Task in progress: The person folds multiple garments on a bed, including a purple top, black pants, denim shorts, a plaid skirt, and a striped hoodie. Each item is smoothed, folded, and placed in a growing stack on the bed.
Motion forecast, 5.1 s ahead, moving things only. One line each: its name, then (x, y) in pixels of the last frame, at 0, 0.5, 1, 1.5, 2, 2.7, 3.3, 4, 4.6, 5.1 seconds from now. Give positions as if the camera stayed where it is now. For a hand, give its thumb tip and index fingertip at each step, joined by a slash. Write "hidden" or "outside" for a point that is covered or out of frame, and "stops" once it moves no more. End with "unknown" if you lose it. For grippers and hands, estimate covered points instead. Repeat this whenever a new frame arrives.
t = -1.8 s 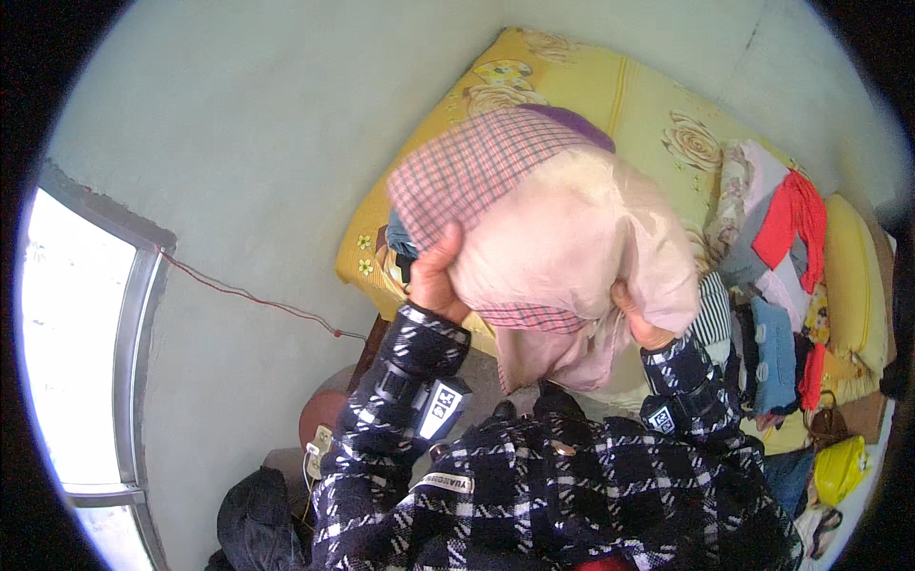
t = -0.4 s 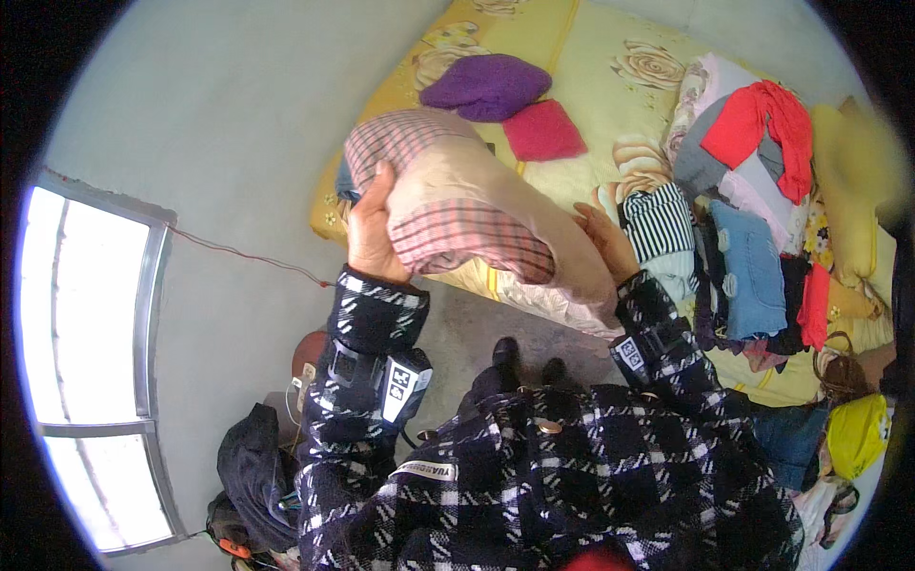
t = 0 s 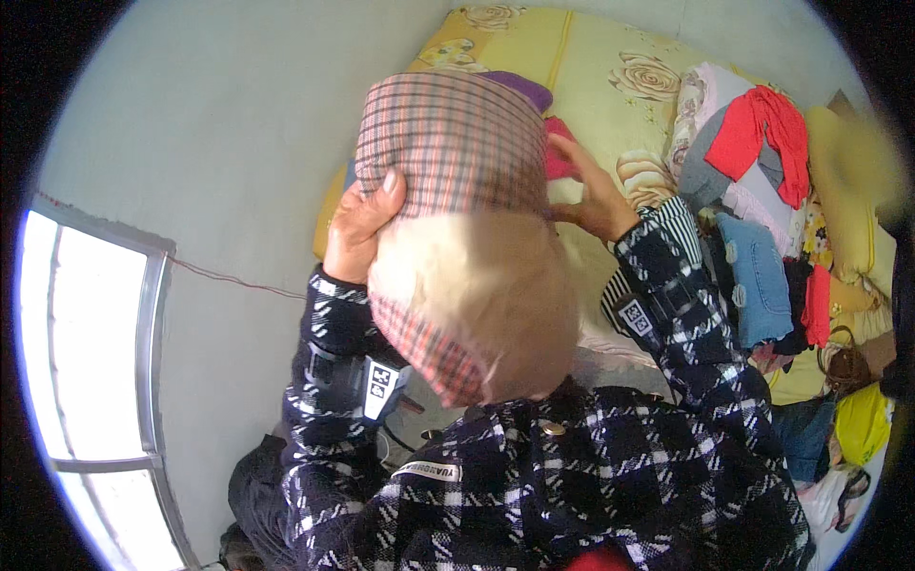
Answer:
pink plaid garment with pale lining: (469, 236) (395, 292) (370, 293) (366, 304) (401, 236) (494, 256) (492, 273) (486, 265) (490, 267) (493, 270)
left hand: (397, 180)/(411, 159) (320, 300)/(332, 258) (257, 330)/(262, 296) (243, 362)/(252, 320) (297, 224)/(302, 180) (389, 337)/(405, 325) (408, 385)/(420, 375) (436, 377)/(439, 372) (429, 384)/(438, 372) (428, 380)/(434, 374)
right hand: (545, 209)/(554, 138) (509, 307)/(495, 278) (490, 318)/(483, 293) (494, 286)/(484, 268) (554, 246)/(538, 216) (527, 306)/(526, 299) (540, 331)/(532, 311) (538, 188)/(530, 166) (554, 233)/(548, 217) (546, 256)/(565, 234)

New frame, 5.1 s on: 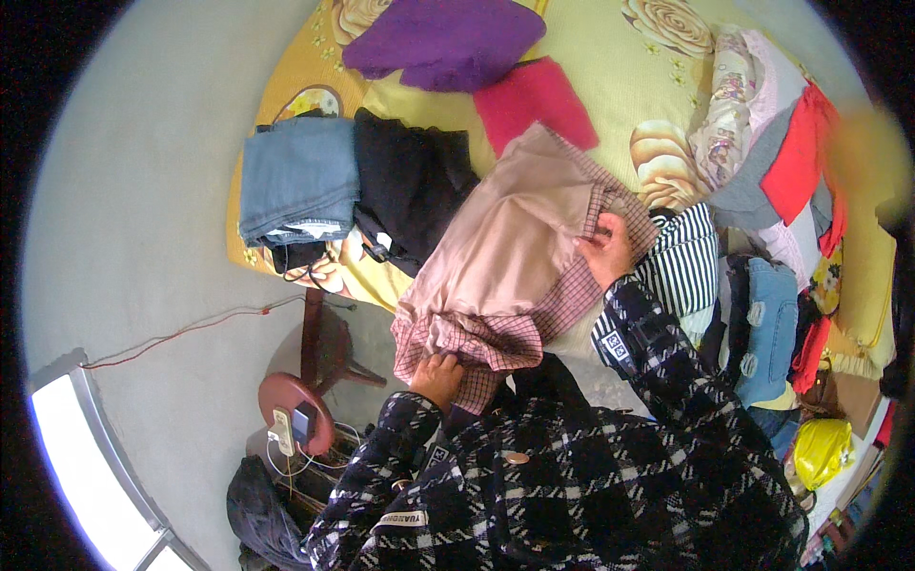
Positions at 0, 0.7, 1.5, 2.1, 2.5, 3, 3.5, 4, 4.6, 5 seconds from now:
pink plaid garment with pale lining: (515, 257) (510, 258) (511, 264) (511, 265) (514, 272) (499, 232) (502, 225) (503, 224) (509, 227) (524, 217)
left hand: (451, 385)/(454, 376) (449, 384)/(454, 373) (451, 387)/(455, 377) (452, 383)/(455, 374) (445, 397)/(454, 383) (412, 315)/(415, 309) (384, 311)/(388, 298) (386, 329)/(402, 297) (404, 320)/(396, 304) (440, 310)/(442, 292)
right hand: (576, 241)/(598, 215) (574, 213)/(573, 184) (550, 144)/(545, 126) (562, 144)/(538, 131) (613, 158)/(595, 140) (607, 142)/(609, 121) (458, 277)/(462, 245) (451, 272)/(441, 247) (431, 330)/(428, 287) (470, 270)/(460, 256)

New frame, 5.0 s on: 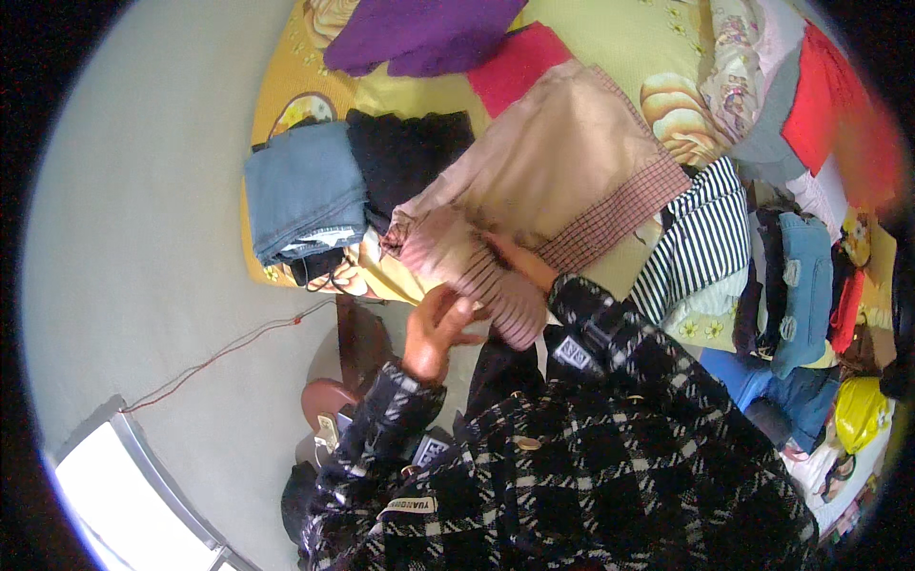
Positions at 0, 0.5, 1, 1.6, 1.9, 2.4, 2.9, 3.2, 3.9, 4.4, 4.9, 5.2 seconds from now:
pink plaid garment with pale lining: (536, 193) (564, 175) (564, 178) (564, 185) (553, 221) (562, 203) (553, 214) (556, 241) (654, 353) (860, 362) (818, 306) (821, 301)
left hand: (462, 302)/(463, 282) (537, 233)/(534, 211) (495, 239)/(490, 230) (501, 262)/(489, 243) (504, 291)/(505, 272) (581, 235)/(567, 204) (514, 251)/(510, 249) (507, 263)/(515, 245) (586, 336)/(597, 294) (799, 402)/(798, 351) (733, 334)/(716, 320) (786, 348)/(771, 313)
right hand: (489, 255)/(477, 240) (581, 221)/(582, 214) (568, 226)/(567, 216) (540, 255)/(554, 221) (539, 294)/(536, 244) (603, 192)/(609, 182) (586, 216)/(601, 190) (580, 262)/(573, 235) (662, 367)/(652, 328) (865, 398)/(868, 352) (836, 313)/(825, 300) (840, 301)/(829, 285)

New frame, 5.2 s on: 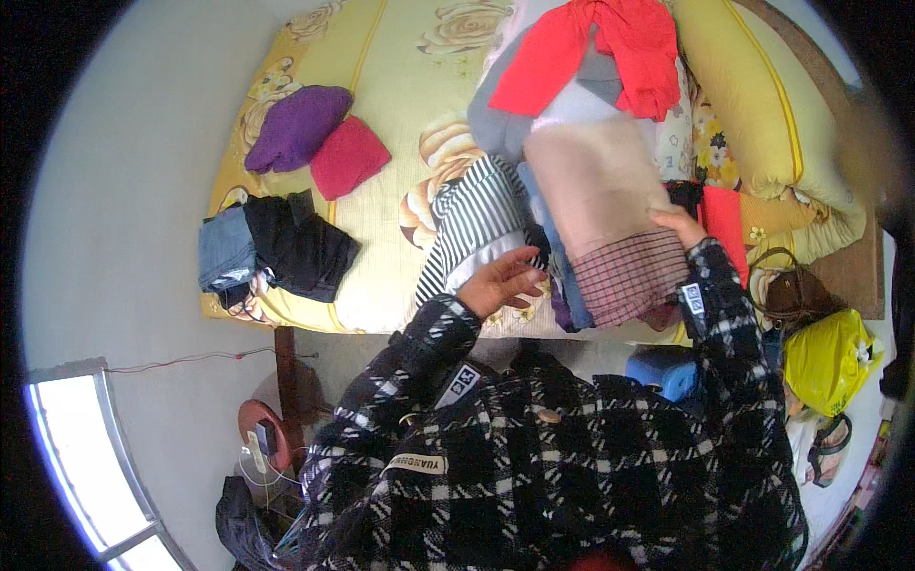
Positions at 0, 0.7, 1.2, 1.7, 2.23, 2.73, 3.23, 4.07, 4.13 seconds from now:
black-and-white striped hoodie: (479, 228) (479, 228) (479, 228) (479, 228) (469, 224) (278, 189) (296, 220) (293, 284) (296, 279)
left hand: (532, 274)/(530, 254) (432, 306)/(437, 302) (384, 350)/(391, 351) (354, 361)/(363, 362) (305, 397)/(313, 397) (366, 272)/(324, 215) (279, 254)/(289, 245) (203, 312)/(216, 293) (212, 316)/(225, 300)
right hand: (652, 213)/(637, 208) (577, 213)/(578, 162) (611, 213)/(608, 170) (521, 270)/(515, 237) (454, 207)/(449, 193) (247, 122)/(240, 125) (246, 83)/(230, 108) (299, 233)/(294, 220) (282, 174)/(275, 172)

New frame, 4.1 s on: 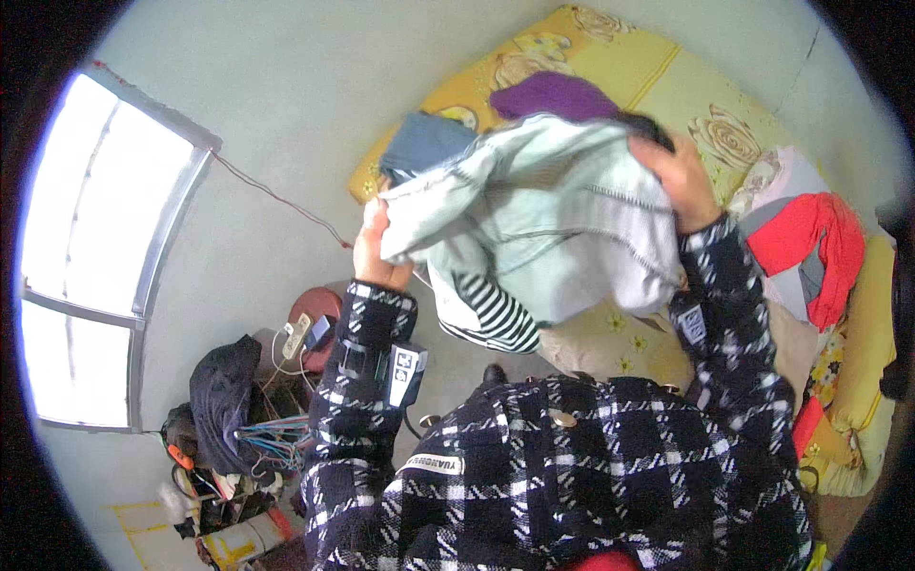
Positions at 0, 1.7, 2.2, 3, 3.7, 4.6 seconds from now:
black-and-white striped hoodie: (529, 228) (436, 317) (421, 305) (408, 301) (420, 309) (442, 270)
left hand: (378, 199)/(401, 189) (405, 269)/(419, 236) (361, 241)/(374, 215) (308, 196)/(319, 186) (297, 198)/(310, 176) (224, 179)/(242, 147)
right hand: (630, 141)/(610, 125) (441, 243)/(434, 212) (487, 266)/(480, 245) (476, 301)/(478, 301) (495, 314)/(481, 303) (574, 255)/(571, 244)

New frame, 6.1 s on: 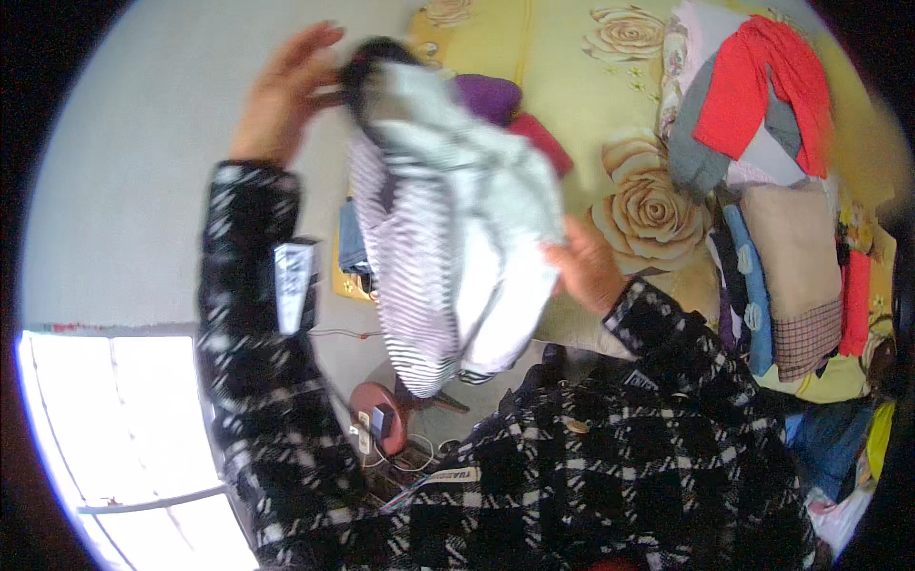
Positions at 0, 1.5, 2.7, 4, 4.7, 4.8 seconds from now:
black-and-white striped hoodie: (450, 228) (540, 271) (535, 250) (510, 274) (530, 264) (527, 262)
left hand: (319, 60)/(322, 40) (470, 362)/(464, 353) (442, 237)/(426, 230) (432, 332)/(426, 320) (435, 349)/(429, 339) (431, 358)/(428, 348)
right hand: (548, 252)/(537, 240) (606, 228)/(596, 215) (647, 199)/(647, 187) (627, 200)/(615, 197) (619, 202)/(609, 200) (610, 195)/(598, 195)

